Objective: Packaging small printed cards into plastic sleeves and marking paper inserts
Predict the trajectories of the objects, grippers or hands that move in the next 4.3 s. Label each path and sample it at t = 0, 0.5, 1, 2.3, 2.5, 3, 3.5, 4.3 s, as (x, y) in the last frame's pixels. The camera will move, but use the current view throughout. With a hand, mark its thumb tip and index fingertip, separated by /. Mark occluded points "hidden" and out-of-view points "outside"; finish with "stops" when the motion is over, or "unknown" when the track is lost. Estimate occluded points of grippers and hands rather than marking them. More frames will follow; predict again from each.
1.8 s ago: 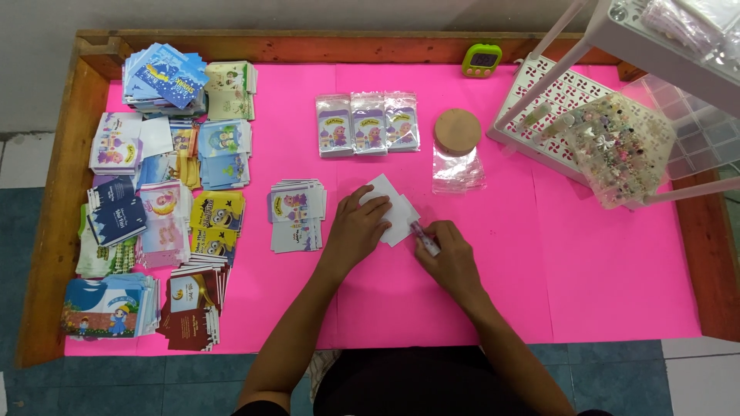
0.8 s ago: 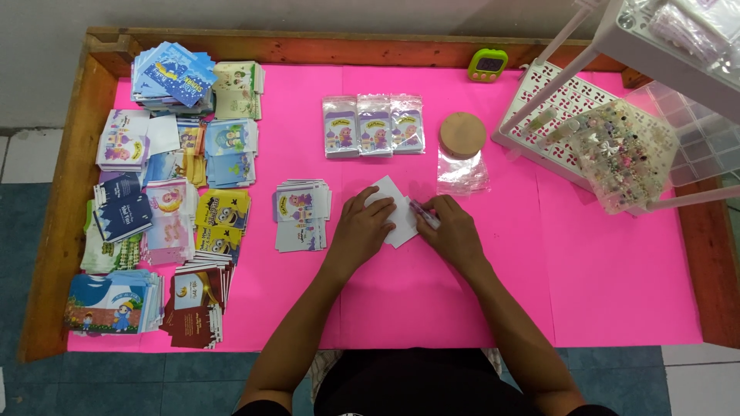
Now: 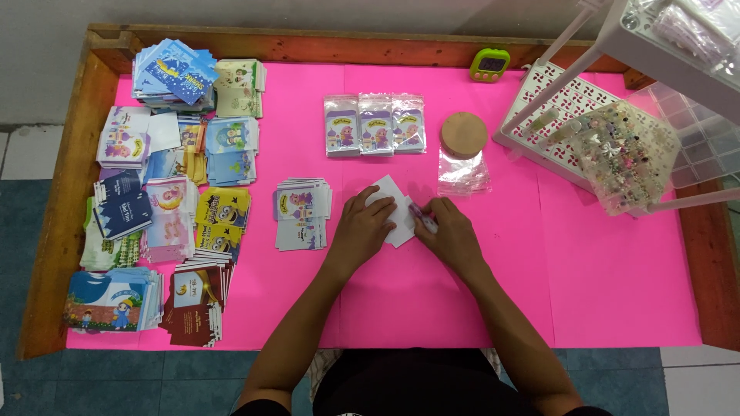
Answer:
purple glue tape roller: (423, 217) (425, 240) (426, 239) (428, 219) (428, 237) (416, 253) (418, 249) (421, 208)
right hand: (415, 223)/(426, 214) (417, 247)/(426, 235) (418, 243)/(428, 234) (422, 225)/(432, 215) (421, 243)/(431, 234) (408, 259)/(415, 248) (411, 256)/(417, 244) (412, 214)/(422, 205)

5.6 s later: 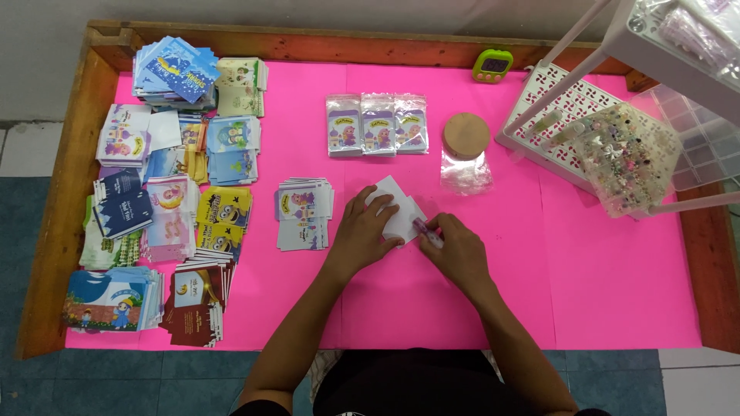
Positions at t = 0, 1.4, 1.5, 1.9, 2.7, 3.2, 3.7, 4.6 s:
purple glue tape roller: (428, 233) (434, 240) (430, 244) (433, 231) (422, 213) (428, 245) (435, 233) (427, 215)
left hand: (402, 241)/(396, 209) (392, 225)/(396, 210) stops
right hand: (421, 239)/(431, 230) (427, 247)/(437, 238) (424, 251)/(434, 241) (426, 238)/(437, 230) (414, 220)/(425, 211) (421, 252)/(428, 239) (426, 240)/(436, 229) (420, 222)/(428, 213)

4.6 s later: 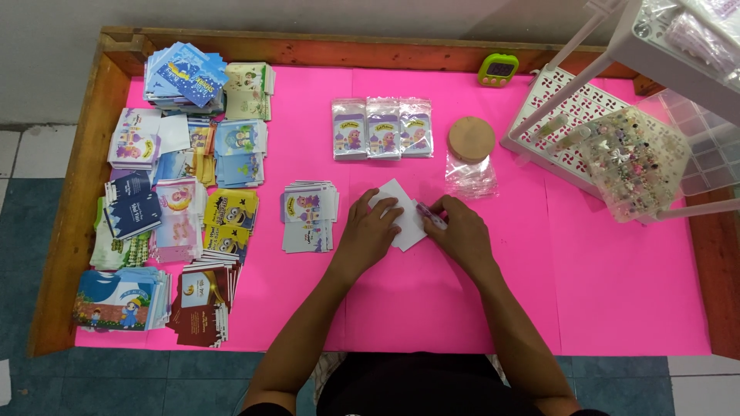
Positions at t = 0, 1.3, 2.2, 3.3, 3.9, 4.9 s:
purple glue tape roller: (432, 216) (420, 259) (477, 204) (518, 190) stops
left hand: (397, 228)/(401, 210) (398, 228)/(402, 211) (396, 229)/(403, 217) (412, 263)/(415, 219) (407, 248)/(411, 217) (399, 257)/(410, 223)
right hand: (425, 224)/(433, 215) (415, 265)/(420, 254) (474, 211)/(483, 194) (500, 222)/(551, 197) (423, 246)/(426, 240) (411, 256)/(423, 255)

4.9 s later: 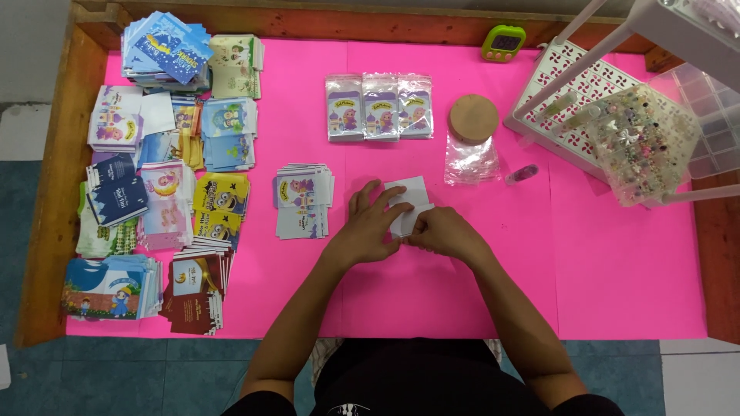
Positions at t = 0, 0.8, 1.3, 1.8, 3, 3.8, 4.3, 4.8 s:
white printed paper envelope: (407, 209) (408, 208) (408, 207) (411, 224) stops
left hand: (397, 243)/(409, 207) (396, 238)/(408, 208) (395, 238)/(410, 206) (415, 229)/(414, 216) stops
right hand: (410, 242)/(422, 240) (423, 236)/(435, 236) (441, 234)/(449, 234) (433, 222)/(440, 192) (421, 207)/(426, 215) (439, 207)/(446, 215) (434, 208)/(442, 215) (435, 214)/(436, 202)

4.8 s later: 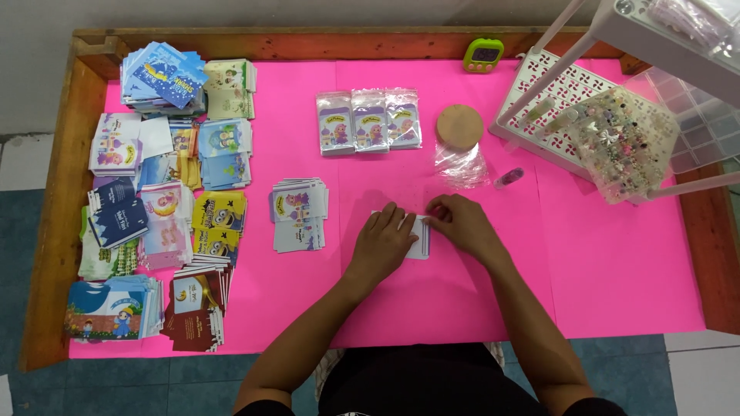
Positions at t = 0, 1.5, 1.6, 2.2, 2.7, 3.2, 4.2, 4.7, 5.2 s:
white printed paper envelope: (407, 235) (406, 238) (407, 243) (408, 245) (408, 249) (395, 210) (412, 212) (412, 207) (411, 205)
left hand: (414, 235)/(411, 214) (401, 222)/(402, 222) (401, 223)/(401, 221) (400, 227)/(401, 229) (402, 229)/(404, 225) (380, 201)/(378, 192) (398, 217)/(394, 204) (393, 215)/(392, 209) (396, 218)/(394, 213)
right hand: (430, 222)/(430, 211) (423, 208)/(420, 209) (419, 212)/(417, 214) (417, 214)/(417, 216) (416, 217)/(413, 216) (435, 209)/(415, 198) (417, 214)/(444, 179) (416, 215)/(436, 187) (412, 218)/(431, 188)

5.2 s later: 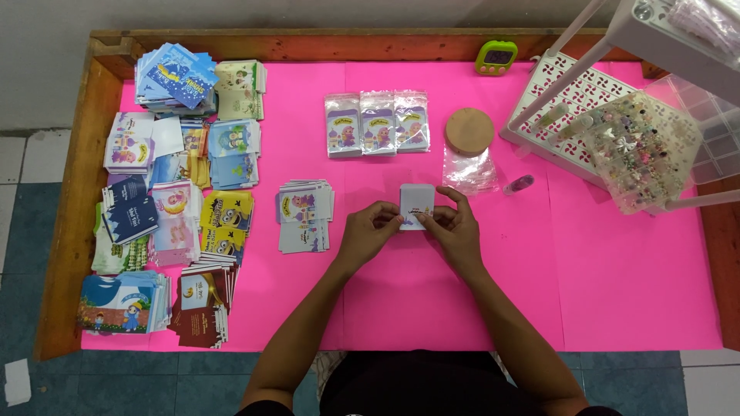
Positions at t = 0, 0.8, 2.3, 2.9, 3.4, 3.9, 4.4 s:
white printed paper envelope: (417, 207) (414, 211) (411, 247) (393, 231) (414, 213) (410, 246) (405, 245)
left hand: (402, 219)/(401, 214) (402, 221)/(400, 219) (408, 223)/(410, 224) (384, 207)/(388, 208) (429, 240)/(428, 232) (409, 220)/(406, 215) (402, 219)/(398, 219)
right hand: (418, 220)/(438, 189) (424, 212)/(425, 208) (416, 227)/(417, 241) (420, 233)/(421, 244) (423, 212)/(417, 225) (416, 228)/(415, 241) (418, 233)/(419, 243)

